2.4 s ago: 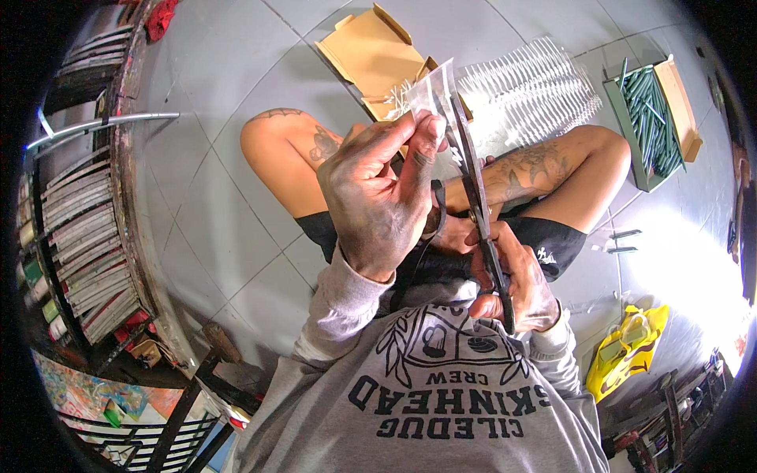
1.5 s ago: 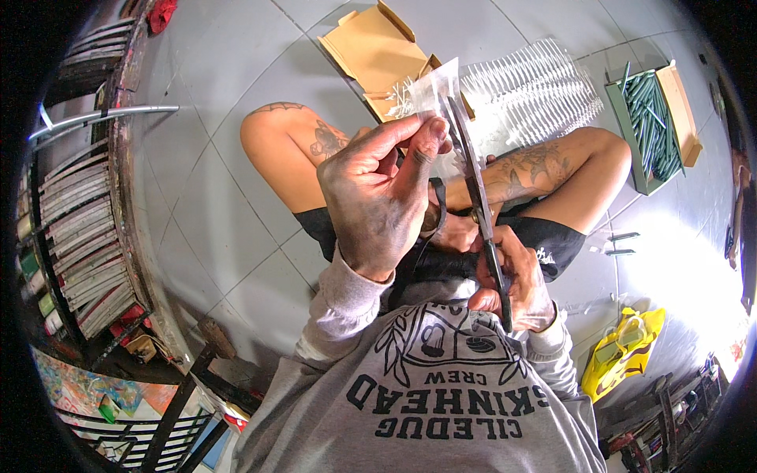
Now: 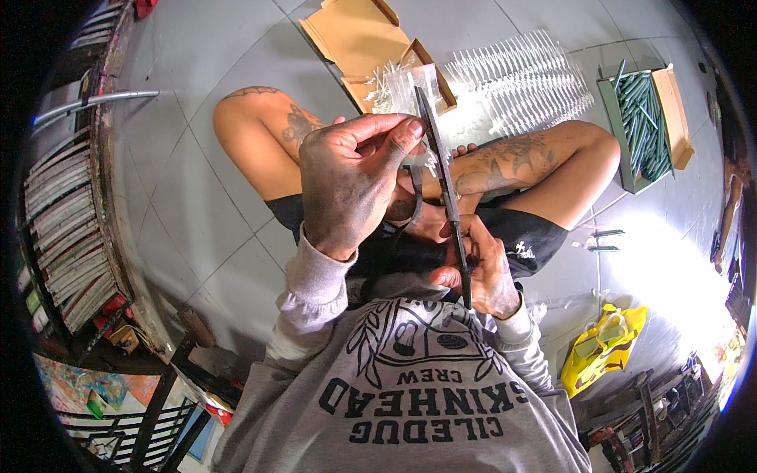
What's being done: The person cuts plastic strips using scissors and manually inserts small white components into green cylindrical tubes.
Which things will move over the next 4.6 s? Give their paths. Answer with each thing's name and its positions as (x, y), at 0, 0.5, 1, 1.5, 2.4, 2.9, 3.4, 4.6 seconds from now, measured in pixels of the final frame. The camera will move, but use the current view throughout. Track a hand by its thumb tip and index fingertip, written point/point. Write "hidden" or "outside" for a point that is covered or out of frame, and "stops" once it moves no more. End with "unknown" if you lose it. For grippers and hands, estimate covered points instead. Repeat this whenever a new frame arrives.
large black scissors: (451, 203) (447, 199) (431, 173) (421, 132) outside hidden hidden (698, 246)
small clear plastic packet of white parts: (416, 106) (432, 160) (412, 151) (402, 118) (420, 102) (387, 87) outside (626, 49)
left hand: (415, 117)/(417, 125) (431, 146)/(430, 149) (413, 129)/(414, 136) (403, 98)/(409, 112) (411, 121)/(412, 117) (368, 92)/(371, 74) outside (630, 122)/(605, 100)
right hand: (427, 280)/(449, 231) (417, 276)/(439, 226) (405, 239)/(426, 201) (401, 179)/(420, 170) (462, 78)/(482, 48) (494, 13)/outside unknown

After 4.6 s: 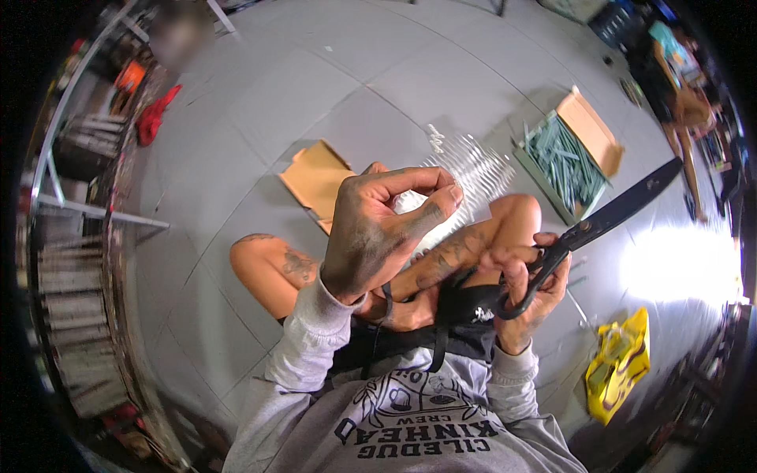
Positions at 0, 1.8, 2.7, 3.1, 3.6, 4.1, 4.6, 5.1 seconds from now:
large black scissors: (582, 232) (554, 344) (550, 360) (553, 363) (552, 368) stops
small clear plastic packet of white parts: (445, 160) (602, 284) (599, 312) (592, 324) (593, 334) (588, 342) (585, 347) (584, 347)
left hand: (454, 203)/(447, 195) (595, 307)/(591, 300) (587, 332)/(587, 328) (579, 343)/(579, 337) (581, 346)/(577, 345) (577, 352)/(574, 351) stops
right hand: (512, 260)/(540, 236) (525, 389)/(531, 362) (516, 391)/(530, 365) (521, 394)/(534, 365) (523, 391)/(535, 365) (524, 392)/(534, 369) (531, 399)/(543, 363) (530, 390)/(542, 364)

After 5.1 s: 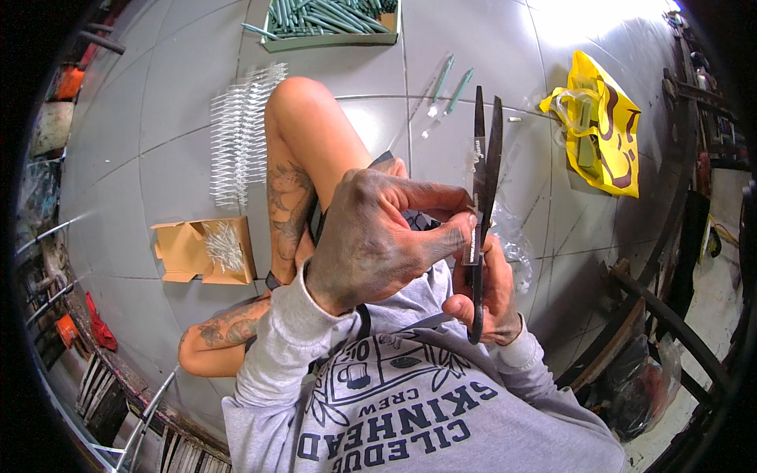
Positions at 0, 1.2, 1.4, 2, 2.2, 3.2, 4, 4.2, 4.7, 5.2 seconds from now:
large black scissors: (478, 242) (519, 63) (521, 71) (560, 201) (512, 268) (476, 233) (491, 235) stops
small clear plastic packet of white parts: (474, 199) (447, 191) (444, 195) (413, 141) (409, 131) (465, 199) (485, 224) (487, 223) (484, 223) (488, 232)
left hand: (466, 224)/(469, 215) (421, 247)/(432, 209) (408, 246)/(409, 207) (408, 137)/(406, 129) (393, 107)/(396, 102) (462, 173)/(457, 160) (495, 193)/(489, 195) (498, 191)/(491, 193) (492, 193)/(485, 189) (496, 198)/(491, 183)
right hand: (442, 308)/(459, 240) (466, 182)/(504, 124) (465, 199)/(508, 132) (509, 274)/(530, 195) (510, 369)/(489, 291) (449, 322)/(455, 242) (459, 320)/(466, 240) (467, 328)/(463, 244) (456, 325)/(462, 244) (451, 309)/(464, 245)

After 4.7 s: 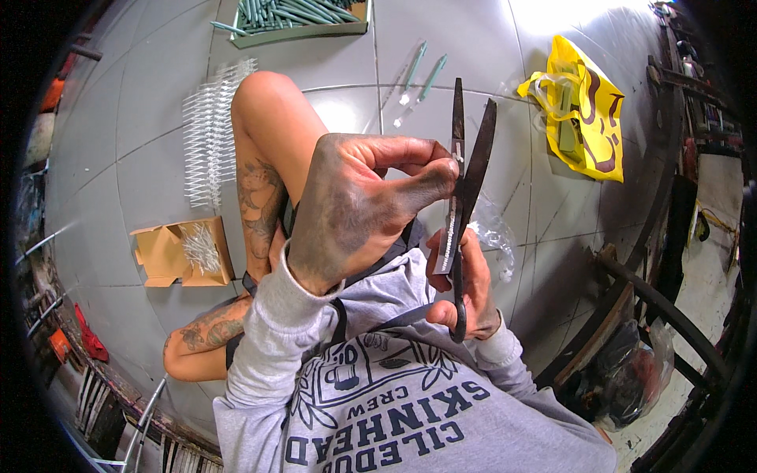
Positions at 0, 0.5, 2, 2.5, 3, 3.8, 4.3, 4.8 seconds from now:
large black scissors: (458, 225) (459, 223) (445, 194) (431, 203) stops
green tube: (432, 77) (432, 77) (432, 77) (432, 77) (432, 77) (432, 77) (437, 74) (406, 53)
left hand: (458, 177)/(452, 174) (462, 182)/(458, 167) (233, 230)/(207, 216) (261, 136)/(212, 125) (215, 141)/(202, 129) (395, 158)/(400, 122) (413, 168)/(411, 141) (385, 131)/(369, 103)
right hand: (429, 320)/(434, 234) (424, 303)/(437, 235) (444, 228)/(457, 218) (425, 171)/(446, 146) (401, 131)/(393, 107) (448, 161)/(462, 150) (432, 84)/(447, 81) (415, 53)/(413, 58)

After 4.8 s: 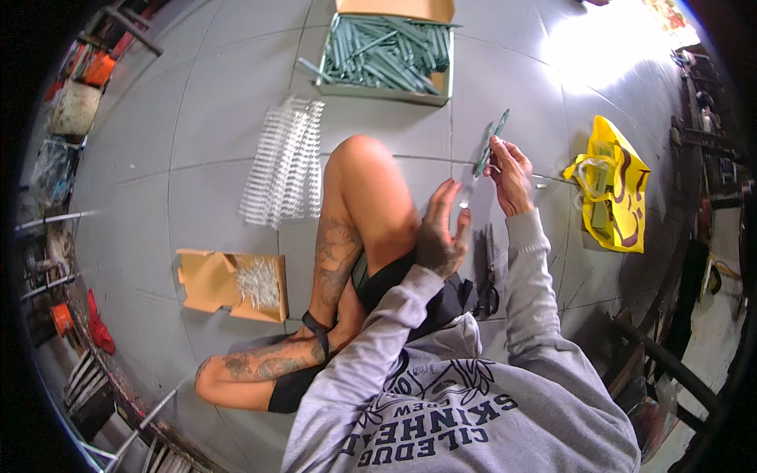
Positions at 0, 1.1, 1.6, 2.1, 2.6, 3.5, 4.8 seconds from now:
green tube: (492, 142) (293, 313) (290, 259) (275, 253) (284, 252) stops
green tube: (484, 141) (484, 141) (510, 128) (291, 239) stops
left hand: (468, 212)/(455, 183) (280, 333)/(272, 318) (303, 298)/(310, 278) (299, 284)/(303, 267) (306, 281)/(308, 269) (311, 284)/(313, 273) (309, 284)/(315, 274)
right hand: (494, 139)/(491, 142) (353, 274)/(346, 252) (508, 137)/(519, 144) (305, 267)/(306, 258) (306, 264)/(308, 254) (310, 270)/(311, 261) (311, 272)/(313, 265)

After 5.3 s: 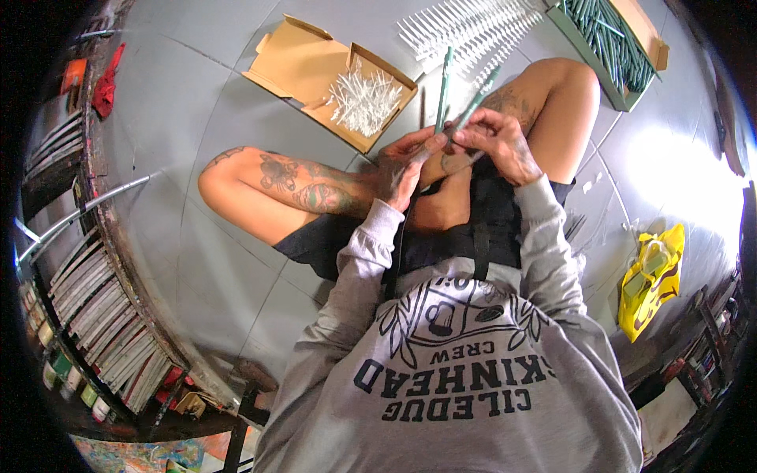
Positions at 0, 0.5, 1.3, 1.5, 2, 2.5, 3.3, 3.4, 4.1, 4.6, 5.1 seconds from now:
green tube: (444, 91) (465, 99) (467, 103) (468, 103) (462, 103) (444, 102) (456, 103) (456, 103) (455, 105) (453, 106) (443, 106)
green tube: (475, 101) (470, 101) (474, 104) (474, 103) (504, 104) hidden hidden hidden hidden hidden hidden
green tube: outside outside outside outside outside outside outside outside (454, 102) (421, 103) (400, 88)
left hand: (443, 141)/(438, 130) (456, 147)/(453, 137) (456, 150)/(454, 140) (458, 151)/(455, 139) (450, 150)/(444, 140) (433, 131)/(424, 129) (431, 130)/(422, 117) (429, 123)/(418, 115) (405, 143)/(423, 150) (405, 131)/(414, 127) (397, 121)/(399, 117)
right hand: (460, 133)/(459, 128) (464, 136)/(463, 131) (466, 140)/(462, 133) (466, 140)/(463, 134) (498, 138)/(496, 135) (567, 142)/(569, 146) outside outside (462, 88)/(448, 74) (485, 82)/(479, 74) (466, 86)/(469, 79)

